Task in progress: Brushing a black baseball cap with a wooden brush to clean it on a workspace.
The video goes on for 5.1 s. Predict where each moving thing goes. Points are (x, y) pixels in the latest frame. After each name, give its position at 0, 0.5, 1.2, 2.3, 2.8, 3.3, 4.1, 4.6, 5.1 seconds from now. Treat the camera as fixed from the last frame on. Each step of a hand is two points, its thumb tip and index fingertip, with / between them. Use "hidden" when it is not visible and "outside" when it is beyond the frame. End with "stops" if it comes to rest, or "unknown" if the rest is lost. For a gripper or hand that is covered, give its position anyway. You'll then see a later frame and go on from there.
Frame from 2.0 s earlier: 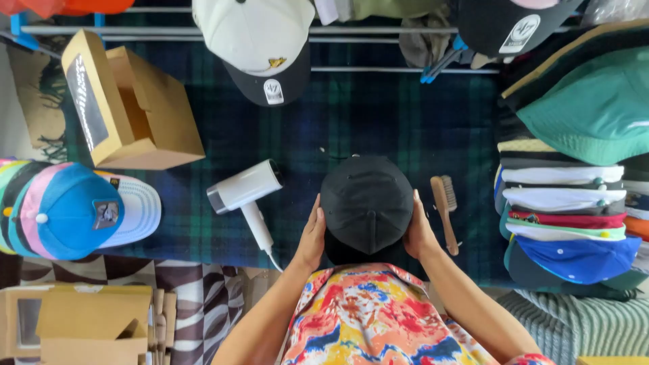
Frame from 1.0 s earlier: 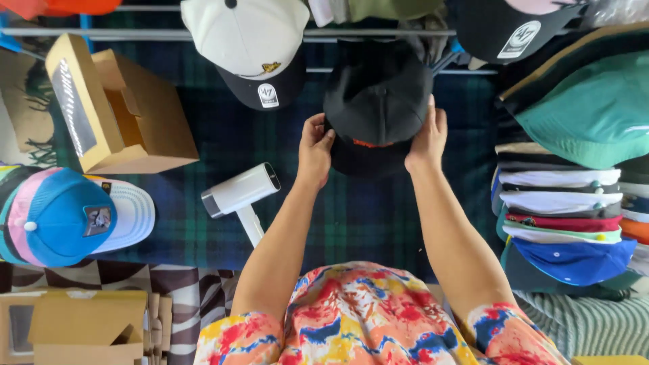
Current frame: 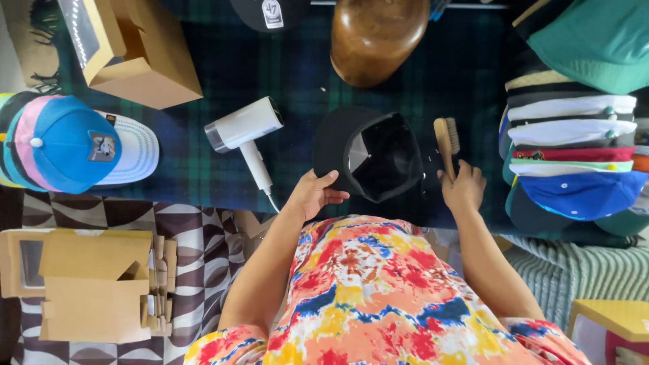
black baseball cap: (369, 155) (383, 158) (370, 163) (374, 164) (383, 150) (376, 162) (380, 158) (388, 154) (378, 164)
wooden brush: (446, 145) (367, 176) (396, 109) (389, 117) (361, 166) (380, 124) (408, 106) (362, 181) (402, 111)
left hand: (337, 174)/(334, 167) (344, 172)/(339, 157) (341, 176)/(336, 165) (354, 182)/(350, 173) (355, 183)/(351, 173) (356, 178)/(352, 171) (357, 175)/(352, 169) (358, 188)/(354, 184) (359, 186)/(353, 185)
right hand: (441, 171)/(461, 162) (385, 189)/(390, 198) (399, 129)/(399, 142) (399, 141)/(394, 151) (375, 175)/(386, 181) (389, 145)/(393, 156) (409, 126)/(409, 141) (378, 186)/(390, 192) (404, 131)/(403, 146)

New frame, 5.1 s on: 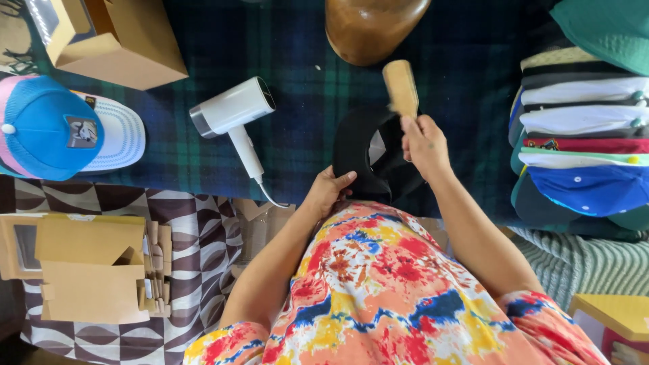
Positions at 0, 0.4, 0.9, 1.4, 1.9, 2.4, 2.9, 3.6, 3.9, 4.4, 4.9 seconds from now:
black baseball cap: (376, 152) (376, 151) (387, 140) (378, 150) (387, 141) (376, 148) (387, 140) (389, 134) (386, 139) (375, 152) (374, 153)
wooden brush: (403, 95) (395, 100) (355, 167) (412, 101) (356, 172) (409, 95) (349, 170) (356, 156) (348, 177) (405, 94) (386, 121)
left hand: (355, 175)/(349, 174) (356, 171)/(352, 171) (357, 176)/(353, 177) (356, 176)/(350, 172) (354, 180)/(351, 180) (357, 174)/(351, 170) (355, 196)/(356, 181) (356, 178)/(350, 174) (351, 177)/(355, 177) (352, 177)/(347, 174) (350, 174)/(328, 145)
right hand: (405, 118)/(403, 134) (401, 125)/(401, 139) (373, 173)/(383, 178) (413, 125)/(409, 136) (375, 177)/(385, 181) (410, 119)/(408, 133) (365, 176)/(380, 178) (375, 167)/(382, 167) (370, 183)/(380, 185) (407, 118)/(403, 135) (399, 139)/(404, 148)

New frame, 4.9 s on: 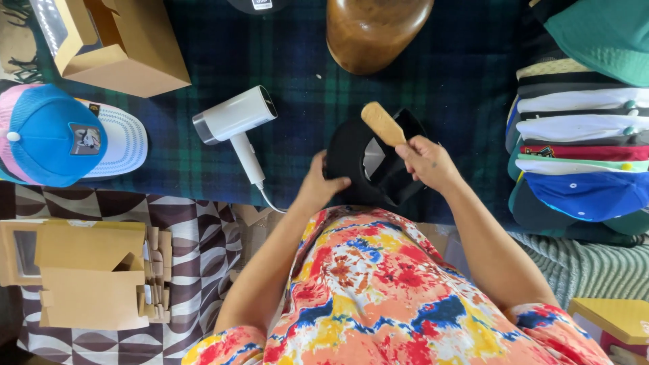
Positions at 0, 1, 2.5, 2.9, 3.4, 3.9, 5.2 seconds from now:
black baseball cap: (374, 160) (333, 116) (341, 121) stops
wooden brush: (386, 129) (362, 174) (378, 174) (419, 131) (372, 175) (417, 136) (381, 181)
left hand: (351, 181)/(329, 152) (327, 158)/(330, 159) (331, 162)/(330, 157) stops
right hand: (399, 147)/(404, 156) (377, 188)/(382, 194) (397, 187)/(400, 188) (422, 153)/(418, 160) (390, 190)/(396, 192) (423, 157)/(421, 164) (398, 187)/(403, 189)

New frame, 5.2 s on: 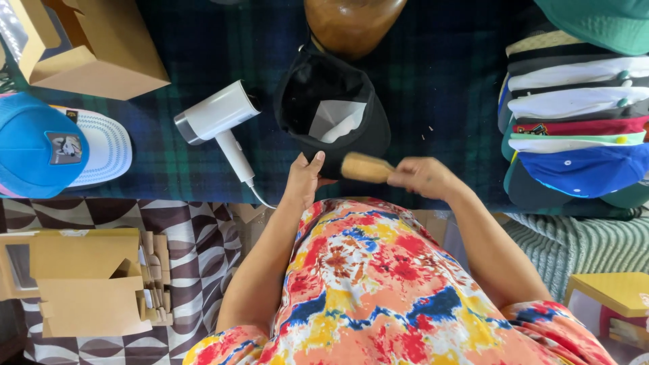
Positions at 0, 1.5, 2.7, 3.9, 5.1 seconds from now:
wooden brush: (372, 170) (425, 105) (388, 148) (380, 148) (432, 102)
right hand: (389, 176)/(395, 177) (424, 130)/(424, 139) (401, 169)/(406, 170) (394, 164)/(401, 167) (433, 126)/(431, 138)

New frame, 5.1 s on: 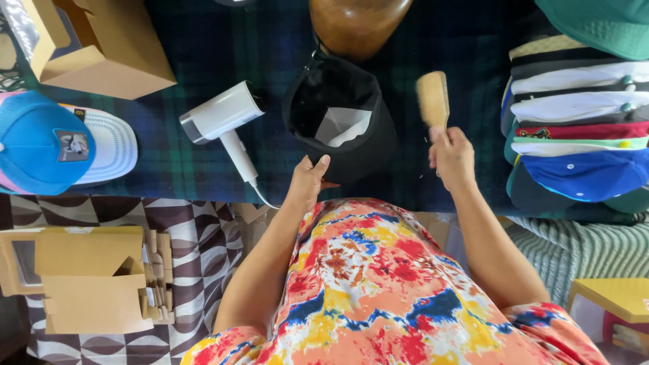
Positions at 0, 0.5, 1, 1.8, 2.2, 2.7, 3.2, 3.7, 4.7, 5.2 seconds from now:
black baseball cap: (339, 119) (340, 119) (340, 120) (341, 120) (341, 120) (338, 118) (339, 119) (339, 114) (358, 129) (351, 125)
wooden brush: (434, 105) (373, 187) (415, 118) (429, 115) (409, 124) (383, 165) (440, 104) (416, 133) (383, 125) (345, 154)
left hand: (327, 156)/(328, 153) (327, 158)/(325, 152) (325, 159)/(325, 154) (322, 160)/(321, 154) (327, 157)/(326, 150) (324, 157)/(327, 153) (326, 157)/(327, 153) (340, 159)/(339, 150) (344, 165)/(339, 155) (340, 164)/(335, 156)
right hand: (434, 129)/(432, 142) (390, 193)/(397, 193) (428, 145)/(431, 140) (436, 139)/(436, 146) (417, 148)/(424, 155) (400, 173)/(405, 176) (441, 126)/(440, 139) (429, 155)/(430, 163) (386, 148)/(392, 128) (366, 177)/(362, 158)

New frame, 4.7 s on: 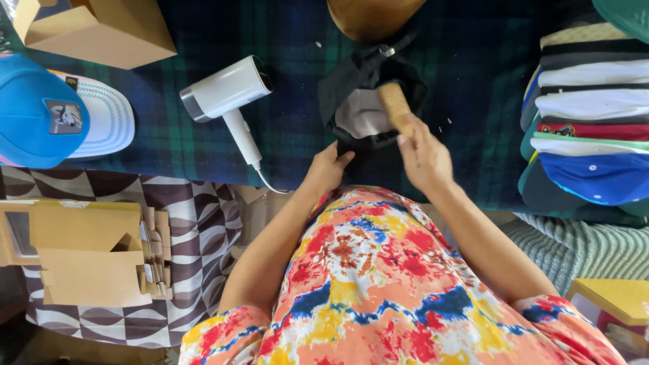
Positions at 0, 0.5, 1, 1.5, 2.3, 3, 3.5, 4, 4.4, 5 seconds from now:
black baseball cap: (369, 114) (362, 109) (369, 108) (371, 106) (374, 112) (382, 117) (383, 127) (387, 115) (375, 114) (383, 122)
wooden brush: (398, 112) (355, 140) (404, 106) (362, 123) (363, 132) (382, 139) (442, 119) (382, 146) (348, 144) (417, 88)
left hand: (352, 151)/(347, 140) (348, 151)/(342, 141) (348, 150)/(339, 139) (342, 151)/(334, 139) (347, 152)/(340, 140) (341, 150)/(335, 139) (344, 148)/(337, 149) (341, 145)/(336, 140) (337, 150)/(335, 137) (346, 153)/(346, 150)
right hand: (399, 136)/(407, 115) (375, 166)/(372, 145) (413, 135)/(418, 113) (376, 149)/(376, 134) (375, 156)/(377, 140) (391, 161)/(399, 156) (451, 127)/(456, 117) (403, 164)/(404, 151) (372, 161)/(366, 145) (426, 113)/(431, 97)

